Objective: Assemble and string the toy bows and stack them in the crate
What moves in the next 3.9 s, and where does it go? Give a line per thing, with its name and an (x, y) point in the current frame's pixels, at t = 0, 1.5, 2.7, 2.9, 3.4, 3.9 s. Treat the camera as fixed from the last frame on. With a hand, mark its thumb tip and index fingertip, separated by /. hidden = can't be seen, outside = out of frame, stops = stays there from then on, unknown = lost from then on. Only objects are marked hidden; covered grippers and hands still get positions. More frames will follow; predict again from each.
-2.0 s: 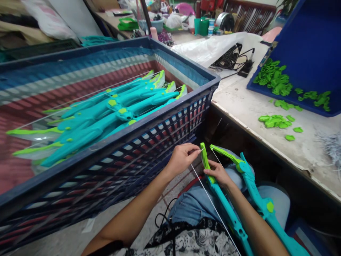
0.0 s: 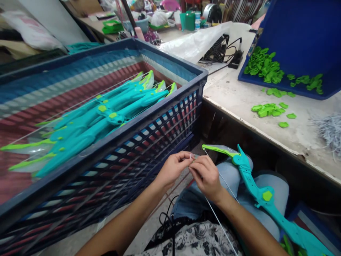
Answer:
teal and green toy bow: hidden (227, 200) (252, 211) (242, 208) (281, 205) outside
white bow string: (217, 219) (222, 223) (219, 175) (225, 153) (285, 250) outside
left hand: (195, 159)/(195, 159) (202, 158)/(198, 159) (218, 154)/(214, 157) (223, 160)/(212, 162) (262, 169)/(272, 165) (313, 190)/(289, 172)
right hand: (192, 168)/(187, 170) (201, 155)/(200, 160) (226, 194)/(225, 185) (204, 184)/(202, 173) (276, 218)/(276, 180) outside

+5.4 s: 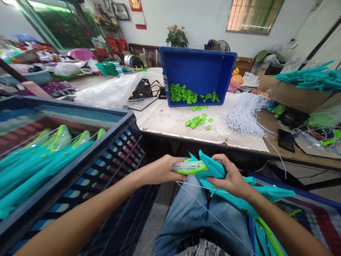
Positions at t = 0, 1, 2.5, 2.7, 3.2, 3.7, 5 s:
teal and green toy bow: (213, 168) (207, 168) (198, 190) (197, 176) (213, 172) (231, 180) (220, 193)
teal and green toy bow: (232, 197) (232, 197) (232, 197) (232, 197) (232, 197) (232, 197) (209, 195)
white bow string: (213, 215) (213, 219) (219, 226) (179, 200) (194, 195) (214, 208) (211, 223)
left hand: (187, 181)/(189, 174) (188, 173)/(174, 180) (178, 197)/(163, 203) (177, 184)/(162, 193) (177, 162)/(174, 168) (171, 166)/(169, 169) unknown
right hand: (207, 179)/(209, 163) (204, 180)/(202, 164) (194, 204)/(194, 188) (191, 191)/(191, 176) (194, 169)/(193, 157) (197, 147)/(200, 145) (226, 213)/(217, 185)

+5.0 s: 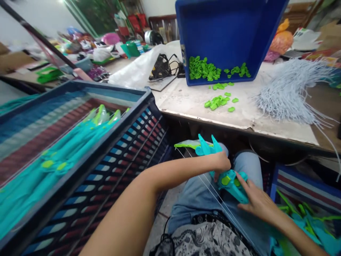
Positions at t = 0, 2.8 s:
teal and green toy bow: (225, 181) (5, 168)
right hand: (242, 201)/(235, 172) (112, 131)/(93, 129)

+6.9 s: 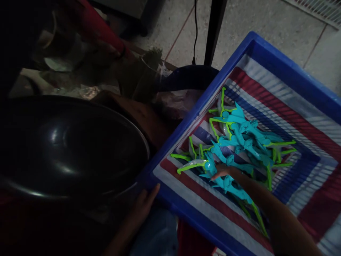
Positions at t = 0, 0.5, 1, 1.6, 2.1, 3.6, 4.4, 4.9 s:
left hand: (157, 185)/(156, 191) (160, 183)/(159, 185) outside/(157, 248) unknown

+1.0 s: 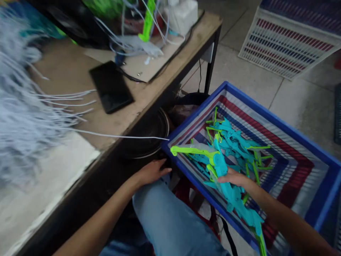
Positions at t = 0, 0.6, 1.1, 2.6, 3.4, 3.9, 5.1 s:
teal and green toy bow: (230, 191) outside (129, 231) outside (119, 247) stops

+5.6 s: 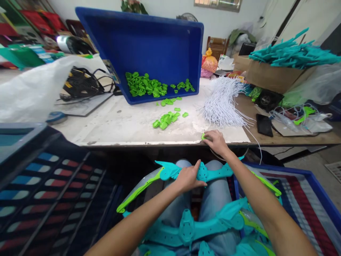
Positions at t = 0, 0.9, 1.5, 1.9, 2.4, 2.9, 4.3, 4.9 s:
small green plastic cap: (203, 136) (202, 175) (202, 173) hidden hidden hidden hidden hidden
small green plastic cap: (185, 114) (185, 114) (185, 115) (193, 122) (202, 135) (205, 175) (204, 183) (204, 183)
left hand: (204, 187)/(199, 160) (204, 170)/(202, 166) (200, 184)/(203, 169) (201, 180)/(200, 172) (206, 169)/(199, 174) (206, 164)/(203, 173) (209, 177)/(203, 170) (210, 180)/(203, 175)
right hand: (204, 139)/(203, 138) (201, 177)/(201, 163) (184, 120)/(182, 117) (190, 124)/(188, 123) (201, 136)/(200, 134) (207, 180)/(202, 175) (204, 183)/(204, 164) (204, 185)/(205, 164)

